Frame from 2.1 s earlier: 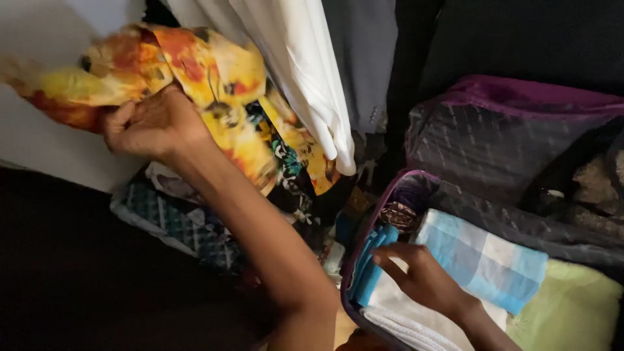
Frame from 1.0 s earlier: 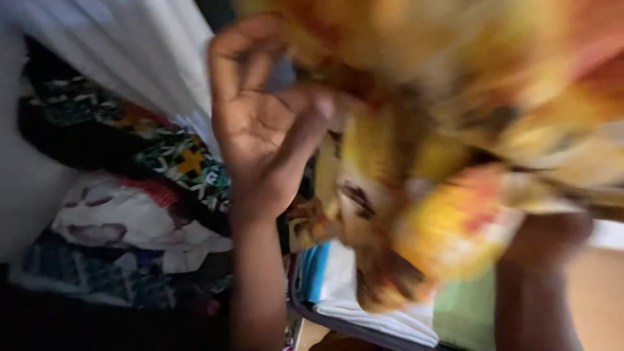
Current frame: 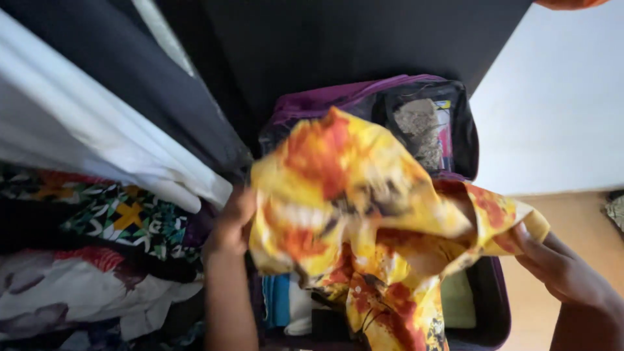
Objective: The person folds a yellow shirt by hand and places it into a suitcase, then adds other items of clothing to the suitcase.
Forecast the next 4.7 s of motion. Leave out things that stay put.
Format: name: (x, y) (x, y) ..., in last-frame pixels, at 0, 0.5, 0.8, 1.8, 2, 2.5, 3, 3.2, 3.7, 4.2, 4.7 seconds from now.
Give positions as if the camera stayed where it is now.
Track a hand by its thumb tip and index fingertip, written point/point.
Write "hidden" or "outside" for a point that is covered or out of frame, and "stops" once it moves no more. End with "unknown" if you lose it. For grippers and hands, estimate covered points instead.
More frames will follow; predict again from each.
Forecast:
yellow floral shirt: (366, 224) (389, 298) (403, 299) (414, 321) (413, 319) (403, 308) (402, 299) (377, 284) (377, 274) (419, 278) (395, 264)
left hand: (252, 192)/(276, 171) (360, 292)/(347, 288) (369, 287)/(355, 223) (364, 311)/(369, 296) (374, 290)/(355, 243) (367, 291)/(370, 258) (365, 282)/(378, 261) (342, 220)/(331, 221) (311, 196)/(288, 213) (332, 204)/(347, 191) (314, 206)/(315, 205)
right hand: (515, 229)/(495, 219) (483, 274)/(473, 264) (495, 301)/(480, 283) (404, 276)/(396, 262) (473, 294)/(454, 273) (473, 320)/(429, 262) (458, 270)/(425, 234) (462, 276)/(460, 264) (461, 228)/(453, 198) (504, 228)/(491, 222) (551, 197)/(540, 203)

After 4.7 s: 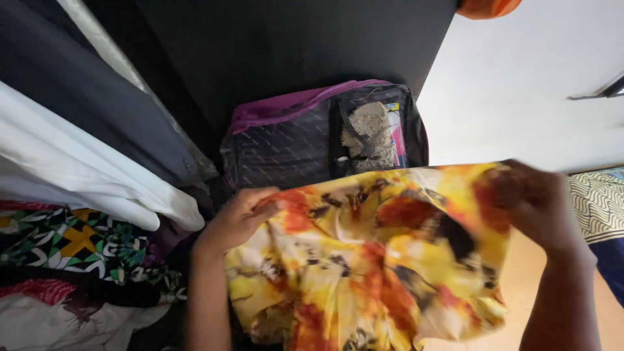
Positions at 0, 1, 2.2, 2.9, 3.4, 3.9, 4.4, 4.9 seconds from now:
yellow floral shirt: (366, 258) (319, 194) (312, 222) (330, 230) (335, 225) (335, 209) (340, 219) (337, 220)
left hand: (283, 208)/(284, 206) (228, 126)/(231, 123) (210, 239)/(214, 237) (213, 217)/(248, 206) (223, 178)/(227, 170) (236, 169)/(240, 175) (268, 229)/(275, 233) (252, 248)/(260, 247)
right hand: (503, 184)/(495, 190) (400, 111)/(398, 107) (461, 121)/(462, 116) (427, 185)/(426, 188) (426, 170)/(422, 169) (413, 153)/(419, 147) (401, 221)/(402, 201) (433, 185)/(419, 189)

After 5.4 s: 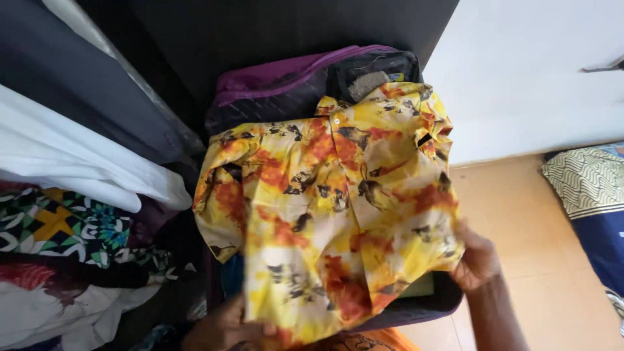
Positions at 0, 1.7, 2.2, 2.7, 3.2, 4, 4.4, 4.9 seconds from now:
yellow floral shirt: (341, 210) (338, 226) (346, 220) (336, 223) (337, 223) (338, 223) (361, 224) (360, 215)
left hand: (262, 327)/(270, 291) outside/(213, 349) (339, 164)/(335, 172) (313, 127)/(308, 137) (333, 155)/(330, 165) (359, 144)/(358, 138) (421, 149)/(417, 153) (420, 101)/(416, 100)
right hand: (442, 237)/(424, 217) (475, 289)/(457, 294) (455, 279)/(440, 290) (458, 293)/(450, 305) (442, 339)/(425, 301) (457, 307)/(461, 302) (462, 328)/(459, 316) (470, 312)/(475, 311)

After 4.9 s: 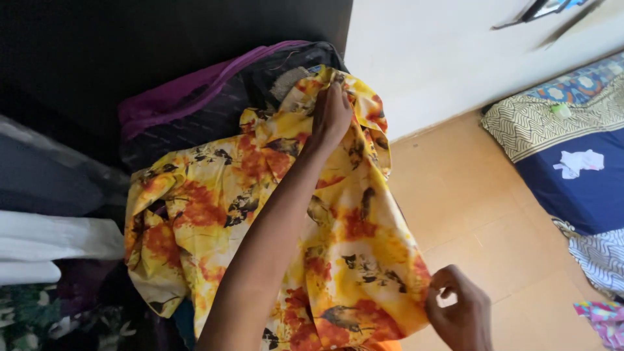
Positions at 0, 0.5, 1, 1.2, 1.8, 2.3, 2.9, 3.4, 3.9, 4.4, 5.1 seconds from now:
yellow floral shirt: (312, 219) (304, 226) (295, 226) (295, 229) (296, 227) (291, 225) (298, 225) (297, 229) (293, 232) (288, 233) (286, 228)
left hand: (345, 92)/(341, 91) (341, 117)/(342, 121) (387, 273)/(392, 271) (432, 302)/(445, 300) (407, 301)/(404, 303) (449, 348)/(453, 341) (453, 342)/(467, 328) (299, 297)/(312, 284) (201, 267)/(200, 282) (174, 250)/(119, 249) (65, 248)/(46, 238)
right hand: (431, 287)/(434, 286) (441, 286)/(427, 287) (445, 308)/(430, 287) (448, 312)/(440, 290) (449, 312)/(452, 297) (458, 325)/(448, 304) (479, 320)/(463, 308) (449, 319)/(452, 329) (416, 248)/(421, 244) (396, 247)/(402, 232) (401, 246)/(401, 233)

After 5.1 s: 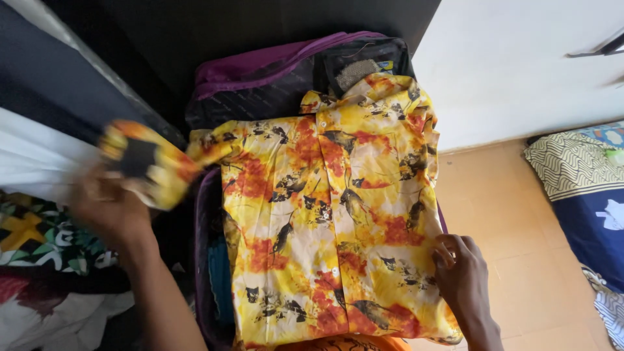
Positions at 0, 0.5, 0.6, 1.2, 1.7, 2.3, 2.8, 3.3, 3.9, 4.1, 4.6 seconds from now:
yellow floral shirt: (327, 210) (326, 214) (327, 214) (327, 205) (314, 207) (319, 195) (321, 193) (322, 197) (326, 193) (325, 196) (323, 201)
left hand: (122, 185)/(109, 172) (223, 164)/(223, 178) (217, 154)/(223, 165) (213, 141)/(215, 136) (198, 128)/(200, 123) (178, 108)/(179, 114) (200, 160)/(185, 158) (249, 227)/(225, 213) (263, 275)/(251, 276) (256, 274)/(252, 269) (225, 270)/(233, 274)
right hand: (436, 253)/(439, 239) (436, 246)/(437, 238) (437, 245)/(437, 238) (427, 149)/(426, 155) (399, 120)/(401, 130) (395, 65)/(399, 63) (407, 120)/(412, 117) (351, 301)/(347, 296) (398, 263)/(395, 258) (423, 228)/(429, 215) (403, 209)/(418, 199)

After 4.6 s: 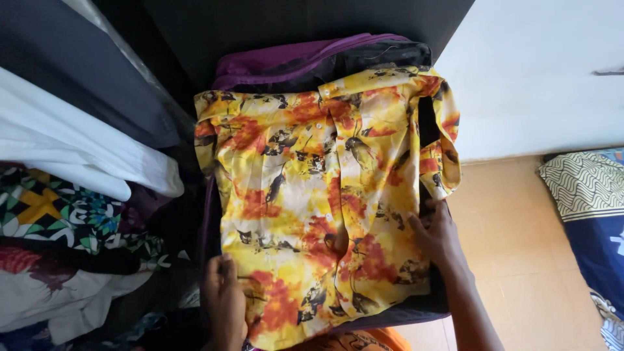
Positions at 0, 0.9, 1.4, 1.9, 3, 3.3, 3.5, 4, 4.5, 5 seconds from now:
yellow floral shirt: (331, 200) (332, 203) (327, 201) (336, 185) (336, 184) (334, 181) (326, 181) (354, 176) (372, 185) (383, 182)
left hand: (230, 259)/(237, 264) (241, 309)/(238, 283) (240, 332)/(226, 290) (340, 293)/(335, 271) (257, 166)/(263, 175) (232, 127)/(225, 120) (228, 107)/(204, 85) (374, 93)/(378, 74) (440, 136)/(448, 130) (460, 150)/(479, 130)
right hand: (410, 215)/(425, 206) (462, 258)/(455, 267) (427, 280)/(438, 271) (387, 275)/(387, 259) (373, 286)/(365, 270) (369, 297)/(360, 288) (364, 313)/(351, 304) (333, 343)/(351, 337) (341, 340)/(335, 332) (352, 338)/(372, 335)

